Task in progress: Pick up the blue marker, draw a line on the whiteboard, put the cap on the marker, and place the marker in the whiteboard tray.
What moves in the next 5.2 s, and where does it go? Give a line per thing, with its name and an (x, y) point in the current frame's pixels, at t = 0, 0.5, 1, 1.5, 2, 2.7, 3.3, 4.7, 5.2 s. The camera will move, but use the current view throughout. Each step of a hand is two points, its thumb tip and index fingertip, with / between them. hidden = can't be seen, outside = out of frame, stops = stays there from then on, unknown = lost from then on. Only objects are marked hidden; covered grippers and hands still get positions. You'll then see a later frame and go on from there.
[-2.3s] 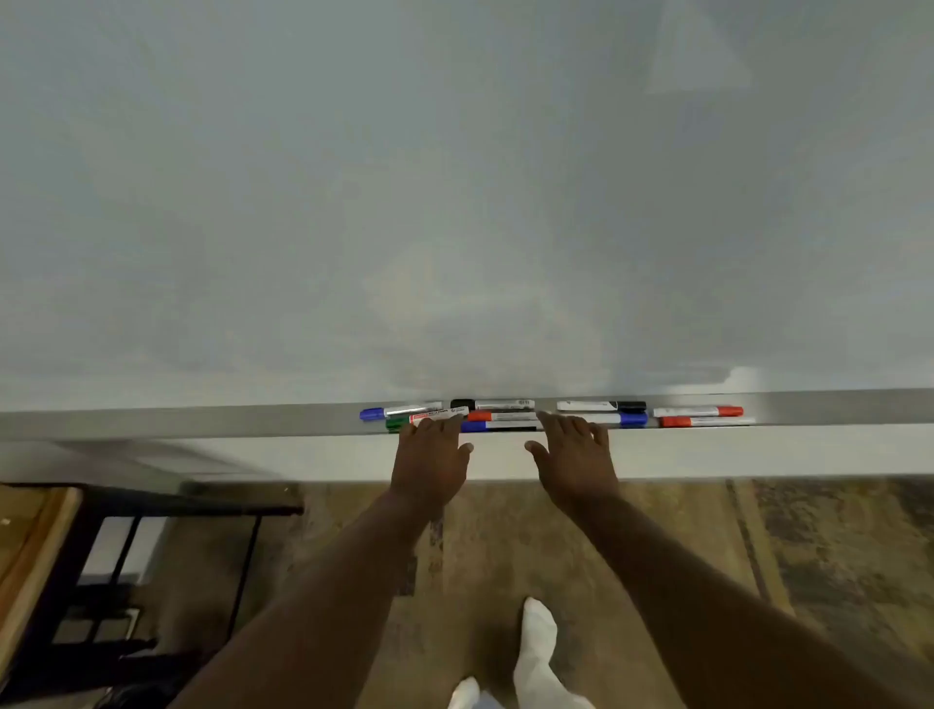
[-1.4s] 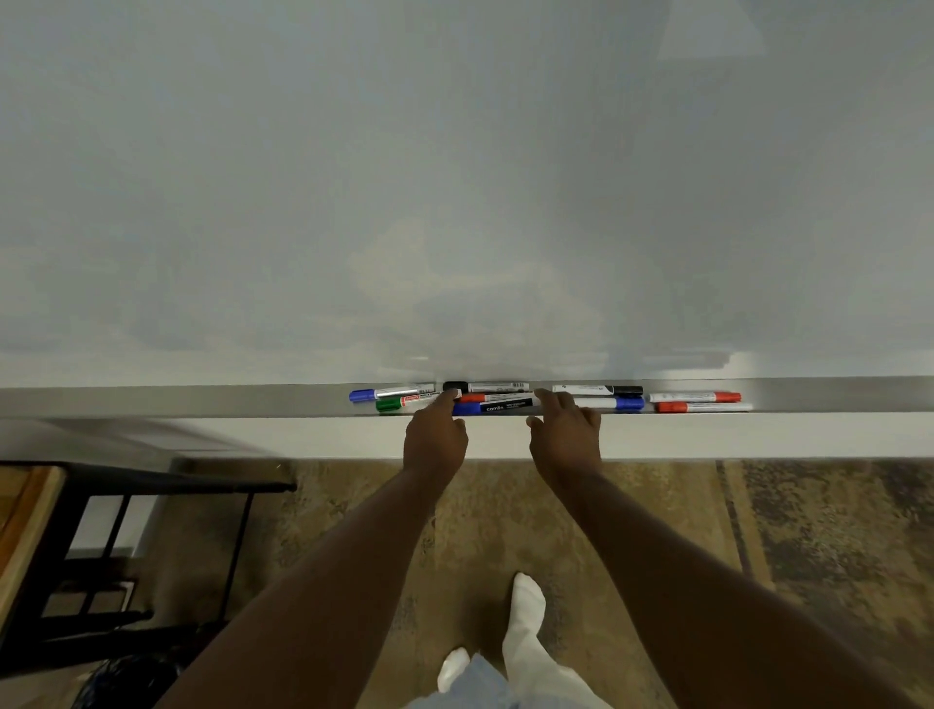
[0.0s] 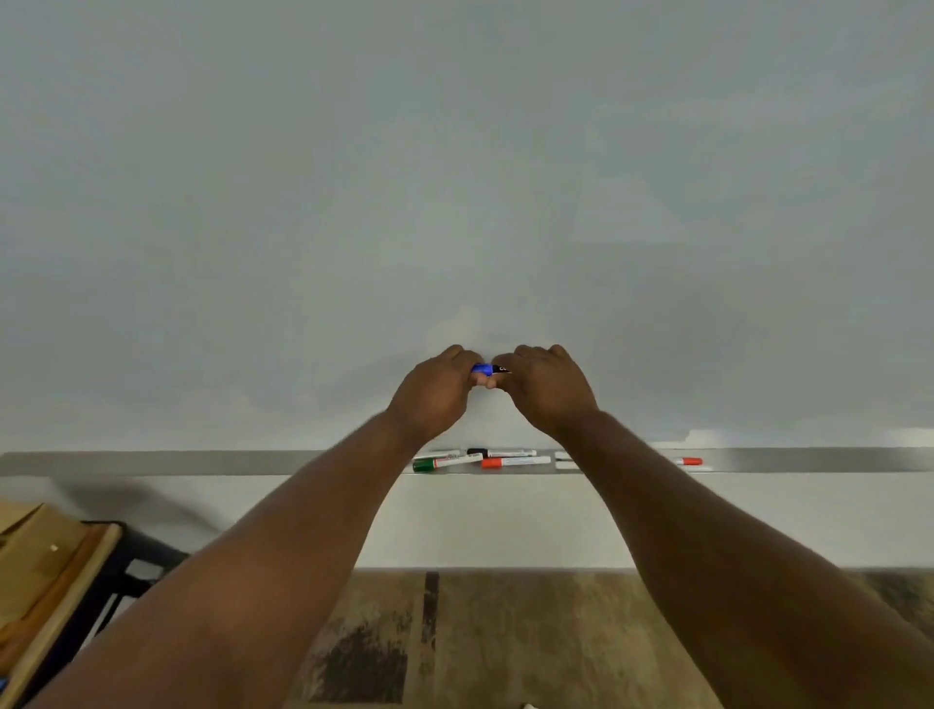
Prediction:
blue marker with black and white barrel: (498, 370) (504, 263) (536, 123) outside outside (494, 126) outside (509, 53) (496, 96)
blue marker cap: (480, 370) (437, 255) (405, 56) outside outside outside outside (412, 9) (445, 83)
left hand: (469, 375)/(477, 363) (444, 262)/(437, 250) (418, 65)/(405, 46) outside outside outside outside (429, 19)/outside (458, 101)/(455, 77)
right hand: (499, 372)/(499, 369) (506, 270)/(502, 245) (549, 155)/(517, 136) outside outside (506, 129)/(504, 122) outside (539, 87)/(532, 48) (529, 122)/(520, 85)

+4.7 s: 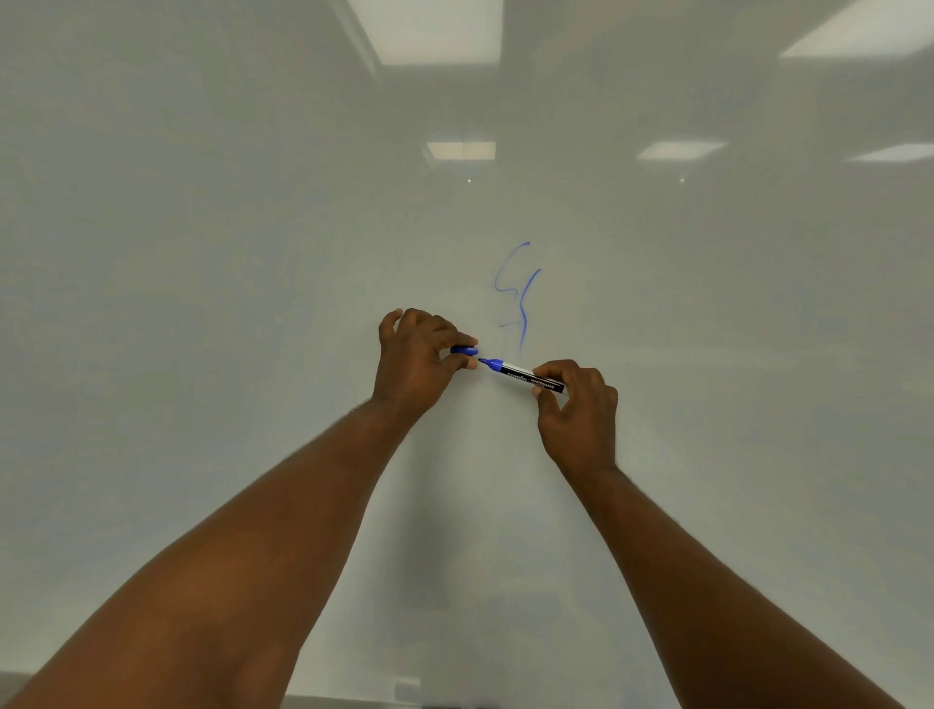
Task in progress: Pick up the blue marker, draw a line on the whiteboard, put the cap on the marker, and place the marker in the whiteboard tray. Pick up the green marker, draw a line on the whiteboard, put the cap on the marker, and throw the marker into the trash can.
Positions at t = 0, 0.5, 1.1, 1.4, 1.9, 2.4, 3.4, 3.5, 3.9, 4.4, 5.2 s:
blue marker with black and white barrel: (522, 376) (514, 394) (516, 434) (511, 468) (497, 544) (466, 616) (331, 693) (323, 696) (311, 708) outside outside
blue marker cap: (464, 351) (481, 386) (492, 433) (487, 467) (474, 543) (443, 619) (312, 696) (304, 699) outside outside outside
left hand: (474, 355)/(471, 342) (488, 396)/(487, 381) (498, 438)/(496, 429) (493, 471)/(488, 460) (479, 555)/(475, 540) (450, 628)/(444, 616) (308, 696)/(313, 687) (299, 699)/(302, 691) outside/(288, 705) outside outside/(322, 684)
right hand: (542, 393)/(537, 375) (536, 409)/(529, 389) (546, 445)/(537, 431) (528, 476)/(530, 464) (514, 554)/(516, 543) (483, 621)/(486, 610) (347, 706)/(349, 694) (343, 708)/(340, 695) outside/(325, 704) outside outside/(366, 682)

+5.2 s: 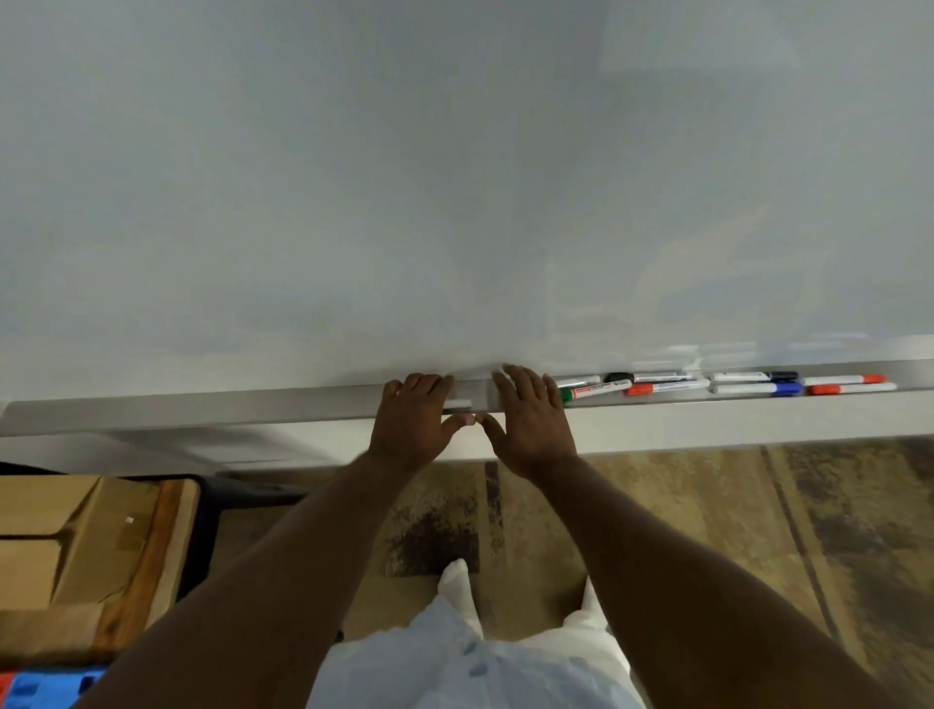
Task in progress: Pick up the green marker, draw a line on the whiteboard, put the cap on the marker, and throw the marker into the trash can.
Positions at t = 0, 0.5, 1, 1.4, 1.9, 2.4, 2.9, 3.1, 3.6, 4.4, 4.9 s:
green marker: (595, 390) (595, 390) (590, 397) (589, 400) (626, 389) (710, 378) (785, 384) (853, 336) outside hidden hidden
green marker cap: (566, 395) (566, 397) (566, 400) (568, 402) (609, 391) (687, 378) (694, 377) (708, 342) outside hidden hidden
left hand: (473, 413)/(448, 380) (543, 401)/(524, 379) (563, 415)/(553, 404) (569, 414)/(560, 402) (607, 401)/(608, 395) (697, 384)/(679, 386) (711, 388)/(698, 397) (736, 350)/(723, 345) outside unknown
right hand: (481, 411)/(500, 374) (565, 398)/(573, 365) (613, 410)/(600, 394) (608, 403)/(601, 395) (639, 395)/(627, 385) (725, 390)/(696, 377) (782, 395)/(779, 392) (883, 346)/(865, 312) outside unknown

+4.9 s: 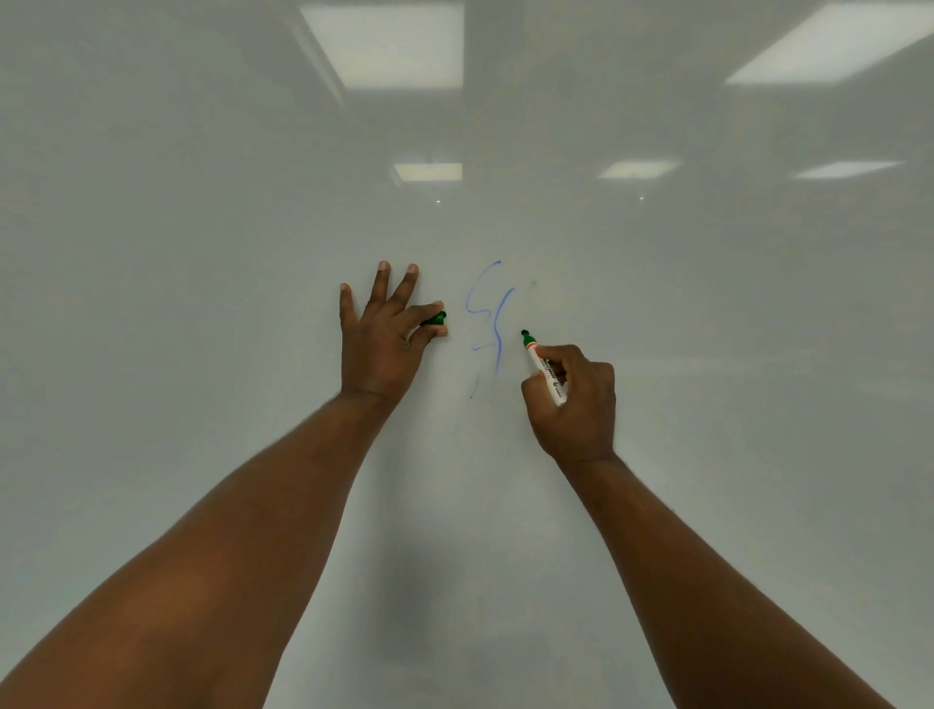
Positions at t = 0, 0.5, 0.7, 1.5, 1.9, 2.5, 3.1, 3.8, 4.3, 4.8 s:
green marker: (544, 368) (531, 410) (529, 417) (498, 440) (497, 471) (467, 587) outside outside outside outside
green marker cap: (435, 319) (433, 340) (442, 372) (472, 445) (476, 483) (457, 609) outside outside hidden hidden
left hand: (436, 326)/(438, 310) (436, 346)/(441, 332) (440, 379)/(445, 365) (467, 448)/(469, 434) (472, 484)/(475, 475) (461, 619)/(455, 606) outside outside unknown
right hand: (543, 379)/(542, 357) (537, 430)/(529, 404) (525, 426)/(526, 413) (512, 459)/(508, 438) (512, 488)/(506, 474) (492, 608)/(489, 594) outside outside outside unknown

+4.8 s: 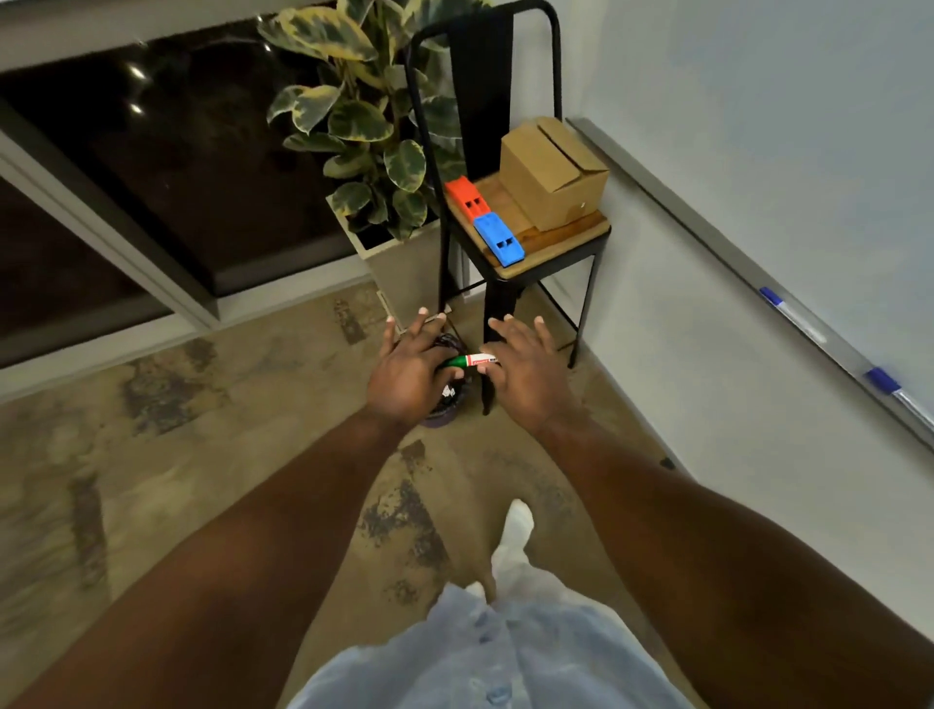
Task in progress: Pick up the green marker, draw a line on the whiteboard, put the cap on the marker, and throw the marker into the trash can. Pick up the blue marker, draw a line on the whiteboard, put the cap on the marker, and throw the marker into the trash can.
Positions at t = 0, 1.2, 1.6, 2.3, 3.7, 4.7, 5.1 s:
green marker: (477, 360) (426, 368) (421, 374) (421, 374) hidden hidden hidden
green marker cap: (457, 361) (393, 318) hidden hidden hidden hidden hidden
left hand: (450, 370)/(450, 352) (394, 320)/(382, 303) (390, 311)/(368, 289) (398, 303)/(374, 259) (721, 417)/(716, 336) (919, 412)/(919, 355) (926, 410)/(917, 367)
right hand: (491, 363)/(485, 347) (415, 307)/(419, 306) (400, 308)/(416, 289) (411, 307)/(437, 275) (733, 426)/(786, 386) outside outside

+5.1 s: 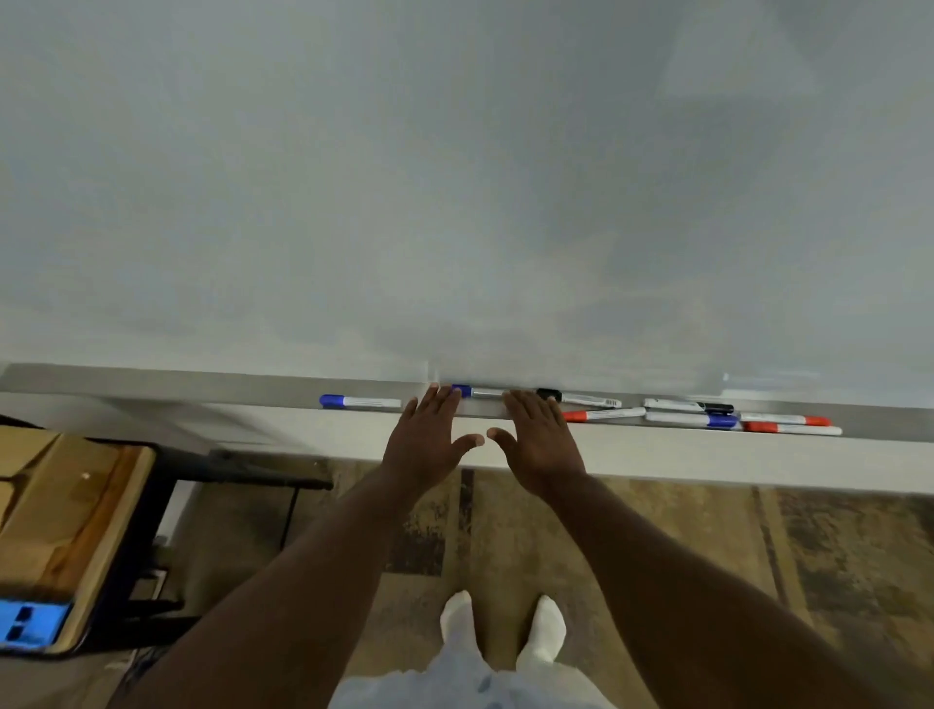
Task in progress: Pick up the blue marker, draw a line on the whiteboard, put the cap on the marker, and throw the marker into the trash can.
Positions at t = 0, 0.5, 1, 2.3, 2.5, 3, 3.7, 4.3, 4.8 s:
blue marker with white barrel: (485, 392) (484, 394) (484, 417) (538, 388) (564, 372) (702, 329) outside hidden hidden
dark blue marker cap: (461, 390) (463, 403) (464, 417) (483, 387) (507, 374) (549, 289) outside hidden hidden
left hand: (480, 431)/(454, 387) (462, 419)/(466, 394) (456, 422)/(459, 416) (491, 392)/(493, 392) (520, 385)/(518, 364) (554, 314)/(562, 284) unknown
right hand: (492, 426)/(507, 390) (506, 418)/(501, 394) (510, 422)/(500, 407) (517, 399)/(545, 400) (551, 385)/(568, 370) (738, 370)/(729, 311) outside unknown

